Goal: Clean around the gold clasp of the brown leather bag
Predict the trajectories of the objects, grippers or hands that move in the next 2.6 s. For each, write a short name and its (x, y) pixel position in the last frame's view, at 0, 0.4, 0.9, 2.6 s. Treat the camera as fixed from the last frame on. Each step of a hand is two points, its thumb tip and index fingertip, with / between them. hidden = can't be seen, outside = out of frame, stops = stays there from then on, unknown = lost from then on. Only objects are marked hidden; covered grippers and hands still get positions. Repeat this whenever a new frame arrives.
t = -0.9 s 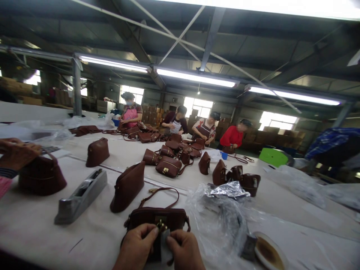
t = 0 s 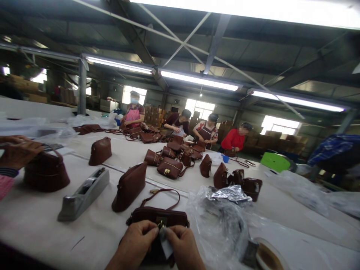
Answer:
small translucent white wipe: (165, 242) (161, 241) (160, 242) (159, 232)
left hand: (159, 227)/(160, 235) (153, 225)/(157, 221) (156, 229)/(162, 227) (161, 223)/(161, 229)
right hand: (163, 226)/(161, 239) (159, 225)/(160, 236) (160, 223)/(158, 234) (172, 231)/(165, 221)

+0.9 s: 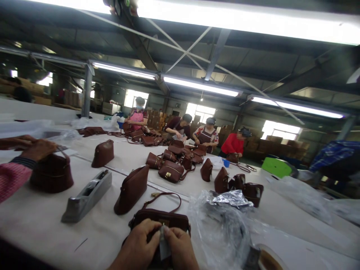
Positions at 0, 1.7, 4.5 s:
small translucent white wipe: (164, 243) (163, 233) (165, 231)
left hand: (160, 229)/(166, 228) (165, 224)/(164, 231) (168, 227)/(165, 231)
right hand: (164, 224)/(161, 236) (175, 233)/(169, 223) (227, 262)/outside

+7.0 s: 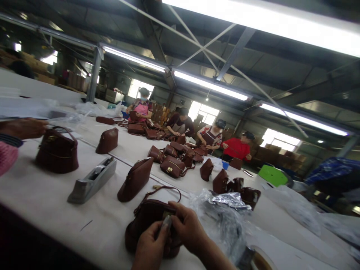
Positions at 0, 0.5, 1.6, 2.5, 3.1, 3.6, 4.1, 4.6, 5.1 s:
small translucent white wipe: (166, 224) (166, 224) (166, 224) (163, 225) (164, 229) (166, 232) (166, 236) stops
left hand: (170, 222)/(171, 226) (169, 221)/(171, 225) (170, 221)/(170, 225) (167, 223)/(170, 226) (166, 218)/(167, 230) (166, 222)/(167, 231) (168, 225)/(168, 237) (168, 225)/(166, 239) (160, 227)/(163, 244)
right hand: (174, 218)/(166, 204) (171, 222)/(167, 208) (174, 217)/(173, 224) (170, 223)/(167, 228) (168, 223)/(168, 229) (175, 231)/(169, 230) (174, 232)/(172, 235) (175, 230)/(174, 240) (165, 231)/(163, 241)

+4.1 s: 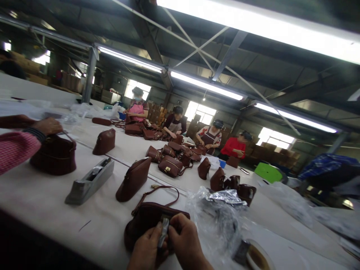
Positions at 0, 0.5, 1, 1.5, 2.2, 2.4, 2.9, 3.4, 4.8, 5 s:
left hand: (166, 221)/(166, 232) (166, 221)/(165, 234) (158, 223)/(161, 239) (160, 224)/(160, 239) (159, 223)/(161, 226) (159, 224)/(161, 227) (160, 225)/(161, 235) (159, 230)/(163, 238) (165, 225)/(166, 229) (165, 226)/(165, 233)
right hand: (172, 228)/(170, 230) (172, 225)/(172, 235) (163, 226)/(161, 236) (165, 230)/(164, 239) (164, 224)/(167, 236) (163, 225)/(166, 238) (161, 229)/(164, 243) (163, 230)/(163, 243) (164, 230)/(165, 244) (165, 232)/(165, 245)

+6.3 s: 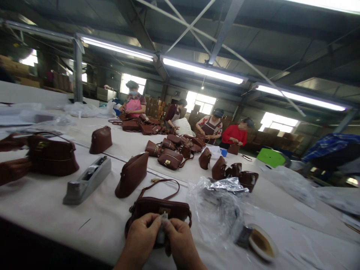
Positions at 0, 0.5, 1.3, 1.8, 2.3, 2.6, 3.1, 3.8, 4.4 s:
left hand: (161, 215)/(163, 219) (164, 231)/(159, 237) (168, 217)/(165, 217) (168, 215)/(166, 216) (167, 217)/(163, 217) (168, 215)/(165, 216) (168, 216)/(165, 215) (163, 220)/(165, 216) (134, 198)/(134, 195)
right hand: (164, 218)/(163, 235) (165, 242)/(164, 248) (179, 210)/(171, 207) (168, 213)/(162, 204) (172, 213)/(165, 209) (174, 221)/(166, 216) (172, 219)/(165, 217) (167, 224)/(160, 218) (197, 220)/(195, 211)

